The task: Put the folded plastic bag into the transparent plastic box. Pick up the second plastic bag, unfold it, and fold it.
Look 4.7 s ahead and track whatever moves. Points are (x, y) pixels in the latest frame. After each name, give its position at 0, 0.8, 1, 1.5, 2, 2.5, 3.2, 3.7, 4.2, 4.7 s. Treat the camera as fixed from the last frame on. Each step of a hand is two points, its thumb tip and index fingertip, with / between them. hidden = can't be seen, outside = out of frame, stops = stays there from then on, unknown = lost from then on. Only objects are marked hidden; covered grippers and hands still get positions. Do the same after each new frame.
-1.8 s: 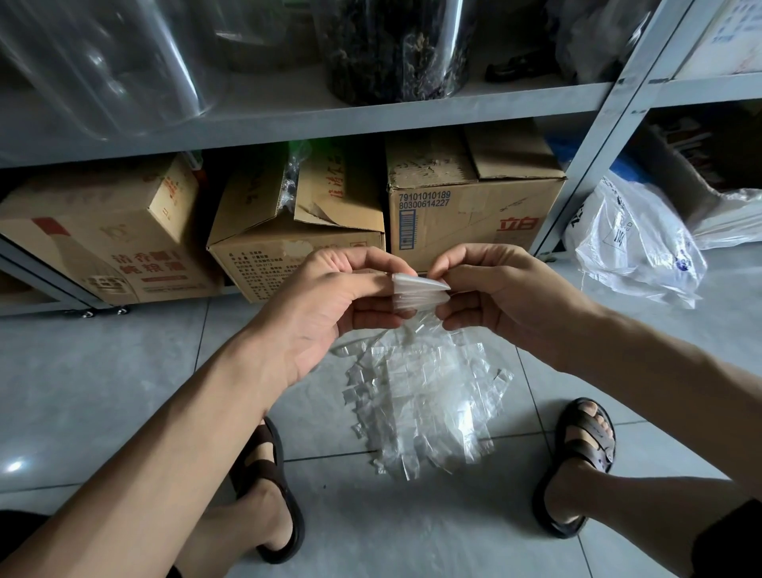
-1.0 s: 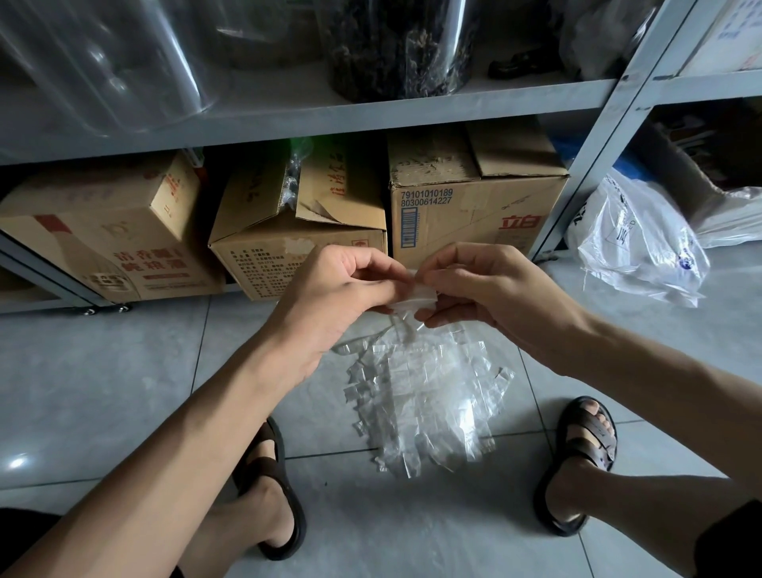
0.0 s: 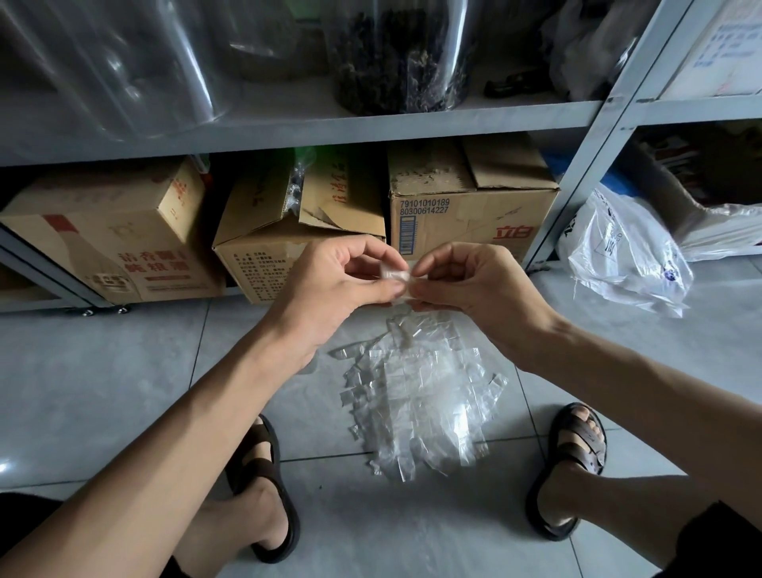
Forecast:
small folded clear plastic bag: (399, 284) (298, 296) (302, 309) (308, 320) (302, 327) (305, 338) (299, 318) (297, 326) stops
clear plastic bag with handles: hidden hidden hidden hidden hidden hidden hidden (405, 389) (407, 371) (408, 270)
left hand: (400, 294)/(403, 270) (286, 297)/(281, 266) (285, 308)/(280, 292) (287, 322)/(270, 312) (308, 334)/(267, 323) (311, 346)/(269, 319) (284, 328)/(282, 306) (356, 400)/(365, 369) (378, 378)/(372, 341) (404, 263)/(407, 267)
right hand: (413, 294)/(415, 282) (282, 293)/(278, 286) (289, 302)/(285, 290) (300, 304)/(294, 307) (298, 310)/(294, 316) (292, 339)/(298, 341) (362, 337)/(355, 329) (406, 378)/(406, 360) (415, 344)/(409, 338) (426, 201)/(422, 199)

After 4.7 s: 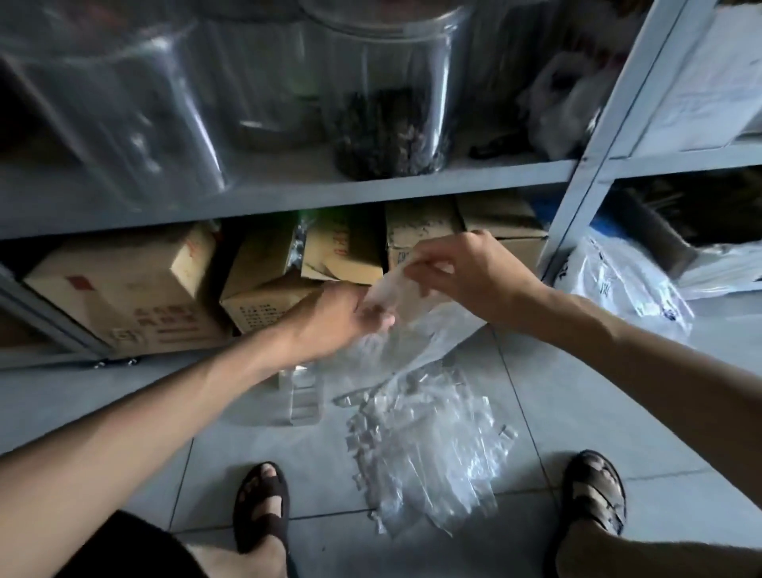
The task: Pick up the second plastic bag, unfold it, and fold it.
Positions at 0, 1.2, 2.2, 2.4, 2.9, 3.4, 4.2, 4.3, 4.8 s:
clear plastic bag with handles: (399, 328) (406, 305) (440, 333) (441, 340) (449, 348) (435, 312) (437, 322) (434, 319) (431, 323)
left hand: (395, 321)/(399, 324) (354, 299)/(372, 306) (365, 304)/(375, 297) (374, 302)/(384, 282) (383, 307)/(405, 300) (370, 296)/(392, 314) (362, 312)/(371, 299) (359, 308)/(368, 297) (358, 301)/(359, 283)
right hand: (412, 264)/(409, 262) (461, 307)/(445, 315) (502, 304)/(488, 286) (499, 297)/(485, 280) (499, 319)/(494, 329) (496, 298)/(489, 308) (492, 299)/(491, 277) (490, 303)/(487, 286) (493, 299)/(493, 280)

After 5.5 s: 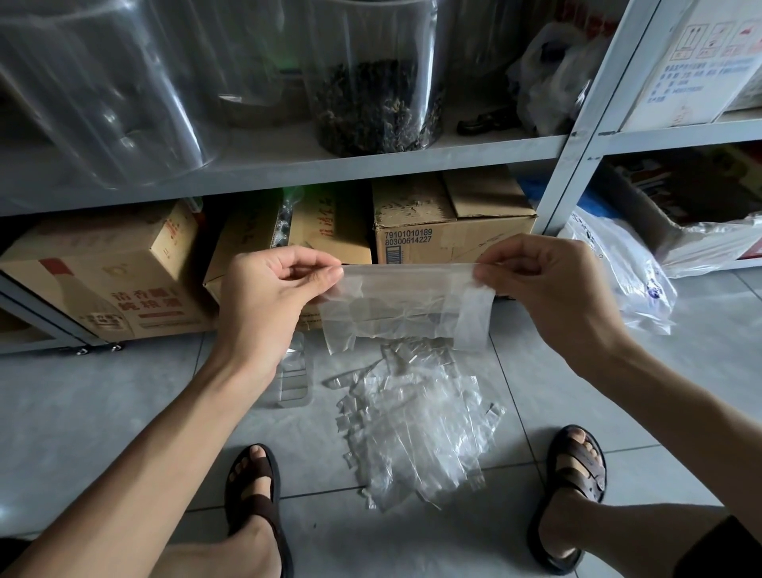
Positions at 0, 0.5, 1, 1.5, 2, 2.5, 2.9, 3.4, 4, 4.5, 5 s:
clear plastic bag with handles: (407, 303) (411, 289) (405, 306) (413, 326) (400, 346) (385, 338) (384, 325) (369, 321) (359, 329) (383, 318) (380, 345)
left hand: (339, 273)/(337, 262) (336, 261)/(339, 262) (334, 265)/(346, 260) (370, 320)/(372, 303) (381, 323)/(387, 324) (365, 296)/(374, 303) (349, 292)/(358, 288) (330, 303)/(336, 294) (323, 289)/(332, 279) (322, 282)/(342, 270) (361, 303)/(393, 265)
right hand: (475, 275)/(477, 268) (485, 255)/(487, 260) (477, 256)/(474, 257) (454, 284)/(455, 281) (419, 313)/(424, 308) (418, 322)/(428, 315) (423, 369)/(424, 292) (414, 365)/(412, 358) (425, 345)/(423, 341) (445, 356)/(441, 355) (420, 316)/(410, 301)

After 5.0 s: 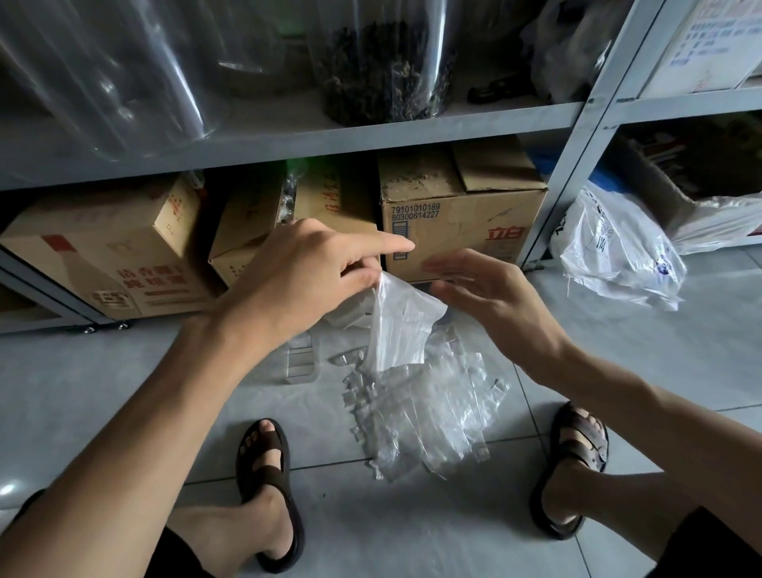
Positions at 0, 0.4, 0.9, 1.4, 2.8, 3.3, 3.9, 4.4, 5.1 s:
clear plastic bag with handles: (395, 316) (415, 327) (425, 311) (427, 307) (388, 302) (397, 313) (390, 322) (415, 293) (417, 278)
left hand: (376, 273)/(409, 234) (396, 282)/(428, 229) (419, 260)/(396, 270) (406, 283)/(408, 283) (376, 227)/(377, 232) (388, 249)/(393, 249) (395, 255)/(399, 254) (406, 297)/(403, 292) (387, 287)/(397, 276)
right hand: (434, 287)/(424, 272) (415, 300)/(415, 291) (431, 280)/(431, 273) (428, 275)/(422, 264) (438, 347)/(427, 338) (429, 313)/(413, 295) (408, 331)/(399, 328) (436, 285)/(422, 291) (458, 278)/(446, 268)

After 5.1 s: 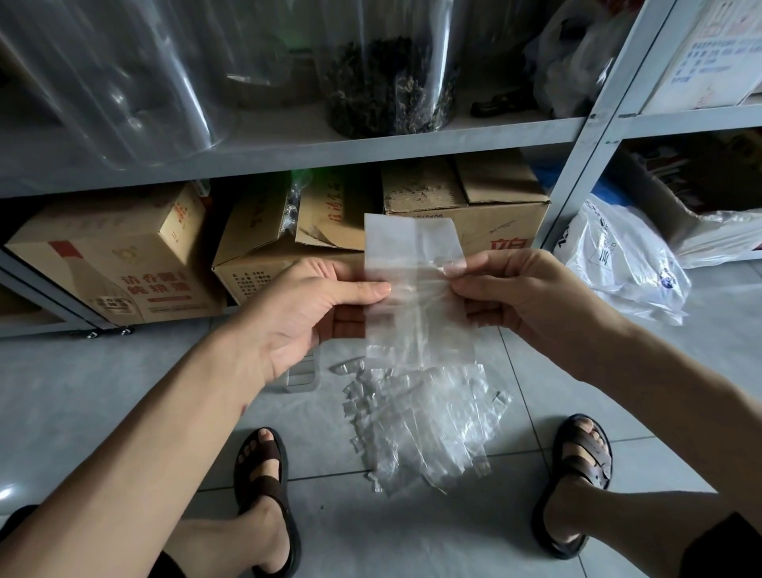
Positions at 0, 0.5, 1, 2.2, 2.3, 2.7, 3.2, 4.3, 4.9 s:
clear plastic bag with handles: (417, 291) (431, 316) (429, 317) (413, 287) (416, 288) (421, 291) (425, 294) (427, 304) (422, 301)
left hand: (387, 299)/(397, 288) (377, 299)/(402, 299) (376, 299)/(396, 300) (390, 285)/(387, 295) (393, 286)/(388, 297) (393, 295)/(391, 297) (392, 305)/(396, 289) (406, 308)/(412, 301) (407, 321)/(411, 292)
right hand: (458, 292)/(446, 282) (463, 289)/(461, 294) (469, 286)/(457, 297) (447, 300)/(446, 294) (450, 296)/(452, 292) (442, 302)/(434, 300) (452, 304)/(442, 296) (461, 293)/(453, 301) (437, 334)/(433, 311)

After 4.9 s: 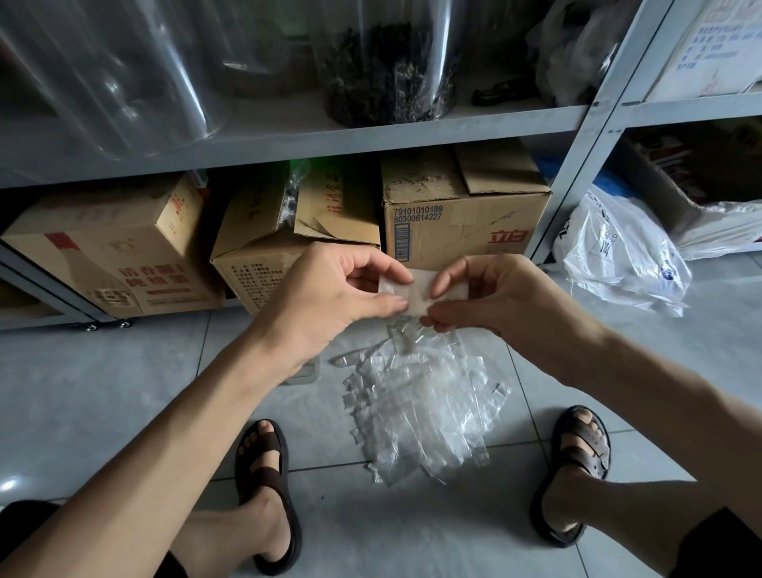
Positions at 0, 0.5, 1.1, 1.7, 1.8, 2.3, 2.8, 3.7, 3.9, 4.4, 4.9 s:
clear plastic bag with handles: (421, 291) (404, 287) (418, 314) (417, 299) (418, 299) (426, 297) (426, 305) (423, 303) (425, 305) (395, 271) (281, 260)
left hand: (407, 311)/(411, 282) (382, 303)/(393, 264) (402, 310)/(394, 253) (405, 306)/(403, 299) (405, 305)/(401, 298) (406, 291)/(419, 280) (395, 290)/(415, 293) (415, 315)/(419, 295) (416, 312)/(424, 293) (385, 287)/(382, 265) (285, 280)/(284, 266)
right hand: (437, 323)/(433, 301) (458, 288)/(458, 282) (433, 317)/(424, 303) (429, 309)/(428, 305) (430, 308)/(432, 303) (447, 286)/(445, 279) (443, 290)/(442, 292) (433, 313)/(436, 294) (431, 310)/(434, 294) (409, 292)/(416, 273) (290, 277)/(290, 263)

